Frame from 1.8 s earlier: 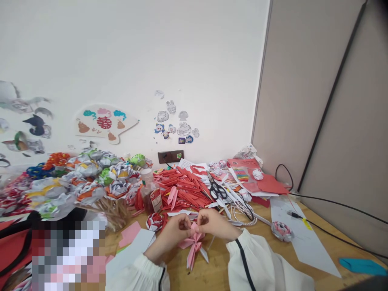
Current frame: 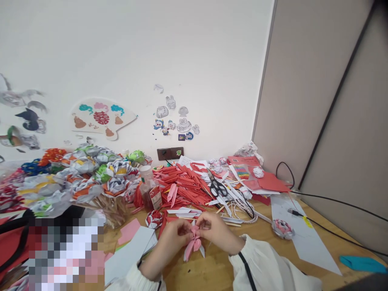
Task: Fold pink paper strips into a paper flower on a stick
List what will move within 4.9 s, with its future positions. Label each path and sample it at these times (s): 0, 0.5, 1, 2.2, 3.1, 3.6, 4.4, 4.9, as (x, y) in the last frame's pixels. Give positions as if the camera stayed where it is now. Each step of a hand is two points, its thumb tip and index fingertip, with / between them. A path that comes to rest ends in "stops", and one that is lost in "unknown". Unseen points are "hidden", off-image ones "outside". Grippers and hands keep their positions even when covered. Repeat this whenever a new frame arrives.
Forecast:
pink and white paper flower: (195, 238) (196, 241) (196, 244) (195, 249) (193, 252) stops
left hand: (196, 235)/(193, 236) (197, 236)/(193, 240) (196, 237)/(196, 243) (195, 233)/(191, 236) stops
right hand: (195, 231)/(196, 230) (195, 237)/(198, 235) (197, 237)/(196, 237) (194, 244)/(194, 246) (191, 248)/(189, 248) (194, 250)/(187, 247) (195, 266)/(189, 247) (192, 267)/(188, 251)

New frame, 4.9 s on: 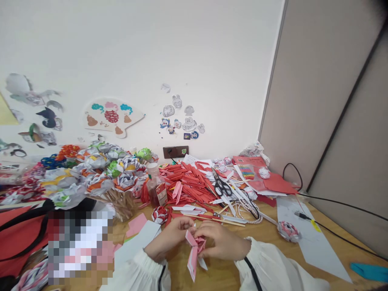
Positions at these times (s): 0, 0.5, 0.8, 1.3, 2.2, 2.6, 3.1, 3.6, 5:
pink and white paper flower: (196, 246) (197, 247) (197, 247) (197, 244) (203, 210) (201, 218) (198, 224) (198, 227) (199, 227)
left hand: (201, 232)/(197, 233) (202, 234)/(196, 234) (202, 236)/(197, 235) (199, 229)/(194, 231) (202, 230)/(198, 226) (197, 216)/(199, 211) (195, 216)/(198, 213) (196, 221)/(200, 218) (198, 221)/(197, 223)
right hand: (196, 262)/(192, 246) (196, 260)/(193, 248) (196, 261)/(192, 247) (196, 254)/(194, 248) (212, 202)/(210, 205) (202, 213)/(200, 211) (199, 215)/(198, 214) (198, 215)/(201, 217) (201, 221)/(201, 219)

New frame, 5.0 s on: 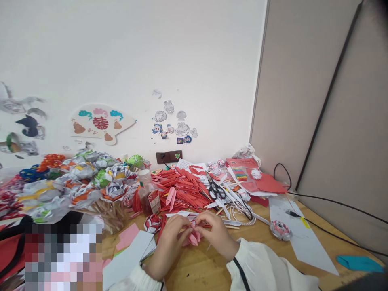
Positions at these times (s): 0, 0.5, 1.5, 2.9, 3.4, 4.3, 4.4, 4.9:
pink and white paper flower: (193, 234) (193, 238) (194, 241) (195, 246) (194, 247) (194, 248) (194, 248) (193, 245)
left hand: (192, 227)/(191, 230) (193, 231)/(190, 232) (194, 237)/(191, 238) (195, 243)/(193, 242) (196, 232)/(191, 234) (196, 232)/(190, 233) (196, 231)/(190, 233) (194, 229)/(189, 232)
right hand: (195, 227)/(195, 226) (191, 231)/(195, 229) (193, 238)/(195, 232) (194, 241)/(194, 238) (196, 241)/(192, 240) (198, 240)/(192, 242) (199, 240)/(192, 242) (201, 236)/(190, 238)

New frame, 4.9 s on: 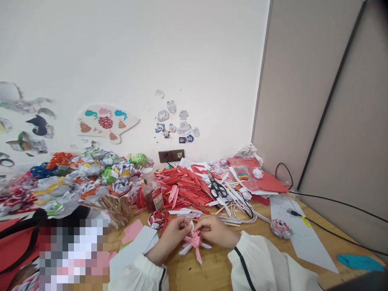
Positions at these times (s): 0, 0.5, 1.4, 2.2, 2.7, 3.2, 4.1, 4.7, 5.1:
pink and white paper flower: (195, 241) (195, 239) (195, 240) (194, 239) (195, 237) (198, 230) (195, 235) stops
left hand: (196, 225)/(191, 228) (195, 223)/(190, 228) (196, 225)/(190, 229) (195, 226)/(189, 228) (193, 221)/(190, 224) (195, 233)/(194, 237) (196, 239)/(194, 235) (196, 236)/(192, 237) (195, 235)/(192, 239)
right hand: (202, 233)/(192, 234) (199, 231)/(192, 232) (203, 230)/(192, 237) (193, 245)/(192, 239) (196, 242)/(194, 236) (201, 233)/(197, 228) (195, 239)/(192, 230) stops

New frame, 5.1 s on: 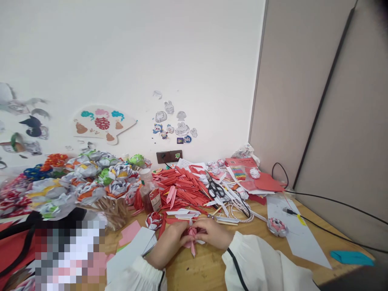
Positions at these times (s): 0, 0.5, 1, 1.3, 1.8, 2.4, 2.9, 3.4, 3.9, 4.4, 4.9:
pink and white paper flower: (192, 236) (190, 239) (188, 241) (187, 223) (193, 223) (192, 227) (192, 229) (191, 234) (192, 237) stops
left hand: (193, 235)/(190, 239) (190, 225)/(188, 226) (190, 221)/(186, 226) (181, 211)/(180, 213) (190, 219)/(192, 217) (190, 221)/(190, 221) (191, 221)/(190, 220) (193, 226)/(188, 229) (193, 230)/(187, 231) stops
right hand: (194, 238)/(190, 233) (192, 242)/(187, 233) (191, 245)/(185, 238) (200, 213)/(197, 206) (195, 217)/(194, 214) (196, 220)/(192, 220) (194, 222)/(193, 219) (192, 229)/(194, 224) (192, 229)/(195, 228) (195, 226)/(197, 226) (193, 228)/(195, 228)

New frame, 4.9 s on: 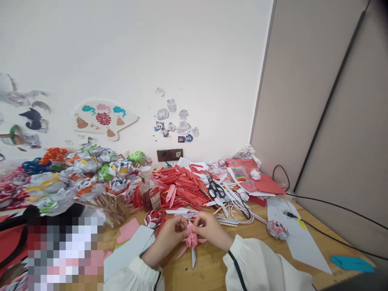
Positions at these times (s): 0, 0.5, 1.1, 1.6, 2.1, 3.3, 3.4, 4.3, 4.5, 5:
pink and white paper flower: (192, 238) (192, 241) (193, 243) (192, 244) (190, 245) (189, 240) (188, 239) (186, 240) (186, 239) (188, 234)
left hand: (194, 231)/(188, 231) (190, 238)/(192, 237) (190, 236)/(191, 235) (194, 228)/(186, 236) (194, 230)/(185, 236) (191, 225)/(185, 230) (190, 223)/(186, 230) (188, 222)/(183, 230) (188, 221)/(184, 229) (187, 218)/(183, 227)
right hand: (192, 228)/(194, 228) (190, 235)/(192, 233) (195, 235)/(192, 234) (190, 234)/(189, 235) (190, 237)/(184, 238) (186, 241)/(187, 236) (188, 237)/(188, 236) (188, 239)/(186, 240) (189, 235)/(184, 235) (192, 229)/(187, 232)

